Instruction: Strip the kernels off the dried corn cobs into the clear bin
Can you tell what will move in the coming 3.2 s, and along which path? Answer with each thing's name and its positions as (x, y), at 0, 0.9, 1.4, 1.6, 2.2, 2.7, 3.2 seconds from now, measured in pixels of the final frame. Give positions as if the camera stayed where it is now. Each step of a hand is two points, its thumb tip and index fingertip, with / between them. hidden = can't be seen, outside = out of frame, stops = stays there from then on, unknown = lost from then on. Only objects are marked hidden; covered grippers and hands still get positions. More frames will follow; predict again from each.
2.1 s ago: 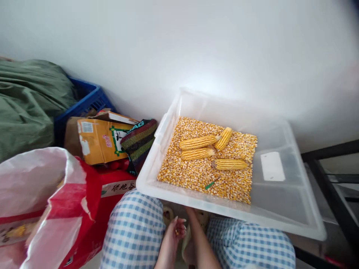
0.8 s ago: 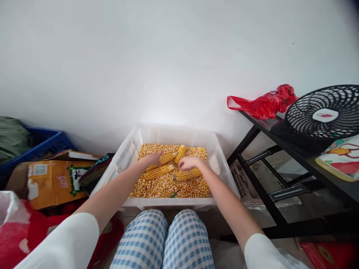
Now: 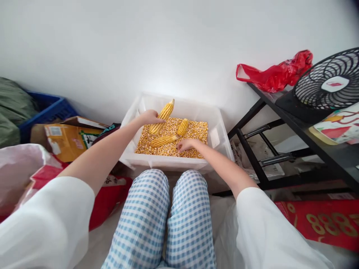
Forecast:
large dried corn cob: (162, 117) (172, 106) (182, 115) (182, 118) (181, 125) (180, 123) (178, 122)
small green tool: (178, 147) (187, 119) (189, 114) hidden hidden hidden hidden
left hand: (164, 123)/(158, 122) (169, 95)/(178, 102) (183, 105)/(188, 110) (187, 111)/(188, 114) (185, 114)/(188, 118) (182, 113)/(186, 117) (179, 109)/(187, 115)
right hand: (180, 155)/(179, 153) (182, 119)/(186, 126) (193, 105)/(185, 111) (190, 109)/(182, 113) (190, 110)/(182, 112) (184, 111)/(184, 107) (178, 115)/(185, 108)

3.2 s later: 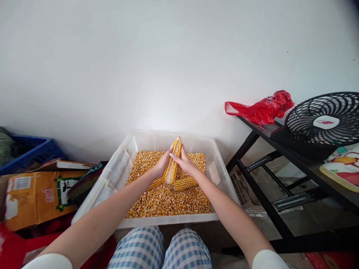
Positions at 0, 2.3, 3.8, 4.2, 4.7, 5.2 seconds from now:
large dried corn cob: (173, 161) (181, 159) (179, 159) stops
left hand: (174, 147)/(183, 152) (188, 164)/(183, 154) (184, 164)/(180, 158) stops
right hand: (172, 155)/(180, 144) (193, 142)/(188, 141) (190, 143)/(187, 141) (188, 145)/(186, 141) (189, 144)/(186, 143) (192, 142)/(186, 142)

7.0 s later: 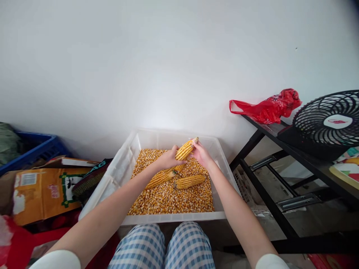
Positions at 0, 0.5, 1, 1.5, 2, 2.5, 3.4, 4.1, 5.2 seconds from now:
large dried corn cob: (183, 152) (182, 154) (183, 155) (183, 154) (184, 154) (177, 163) (183, 156) (183, 153) (184, 156)
left hand: (185, 162)/(180, 154) (183, 162)/(177, 157) (185, 163)/(179, 157) (186, 163)/(178, 154) (186, 163)/(179, 155) (186, 166)/(186, 162) (188, 165)/(186, 156) (183, 161)/(181, 151) (187, 167)/(184, 157)
right hand: (195, 142)/(191, 141) (191, 143)/(191, 143) (191, 143)/(192, 144) (192, 142)/(193, 143) (193, 142)/(192, 141) (189, 147)/(190, 141) (195, 142)/(193, 137) (192, 143)/(195, 138) (194, 141)/(191, 139)

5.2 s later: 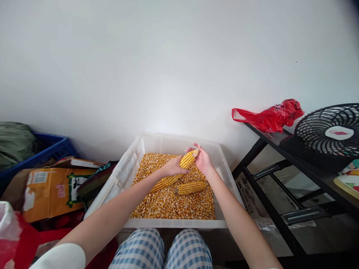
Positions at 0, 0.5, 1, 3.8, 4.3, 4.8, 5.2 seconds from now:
large dried corn cob: (186, 161) (186, 174) (183, 179) (179, 186) (179, 184) (183, 163) (186, 161)
left hand: (189, 172)/(187, 162) (185, 151)/(184, 145) unknown
right hand: (197, 146)/(194, 144) (191, 152)/(191, 155) (187, 156)/(187, 160) (180, 166)/(183, 169) (179, 165)/(182, 168) (196, 148)/(197, 152) (205, 145)/(200, 147)

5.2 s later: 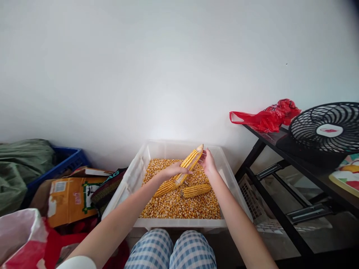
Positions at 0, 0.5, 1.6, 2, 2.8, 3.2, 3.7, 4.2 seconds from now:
large dried corn cob: (188, 165) (191, 162) (196, 163) (193, 162) (196, 163) (193, 162) (195, 164) (191, 161)
left hand: (191, 173)/(192, 169) (191, 173)/(187, 167) (196, 174)/(192, 167) (194, 173)/(191, 165) (196, 176)/(194, 167) (191, 172)/(188, 161) (197, 177)/(193, 167) (188, 171)/(187, 161)
right hand: (207, 149)/(201, 151) (210, 144)/(201, 147) (216, 146)/(206, 149) (220, 148)/(209, 150) (216, 150)/(206, 152) (214, 152)/(204, 151) (215, 147)/(205, 150) (208, 152)/(200, 152)

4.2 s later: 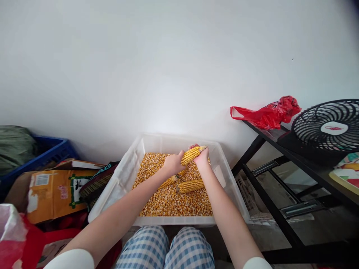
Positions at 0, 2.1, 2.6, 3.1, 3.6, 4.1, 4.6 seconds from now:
large dried corn cob: (188, 156) (191, 159) (190, 163) (190, 161) (189, 157) (191, 162) (189, 161)
left hand: (185, 166)/(184, 155) (188, 171)/(186, 161) (196, 170)/(195, 163) (191, 172)/(189, 167) (190, 169)/(187, 163) (194, 173)/(193, 167) (185, 171)/(182, 163)
right hand: (206, 147)/(199, 147) (210, 146)/(202, 148) (213, 146)/(204, 146) unknown

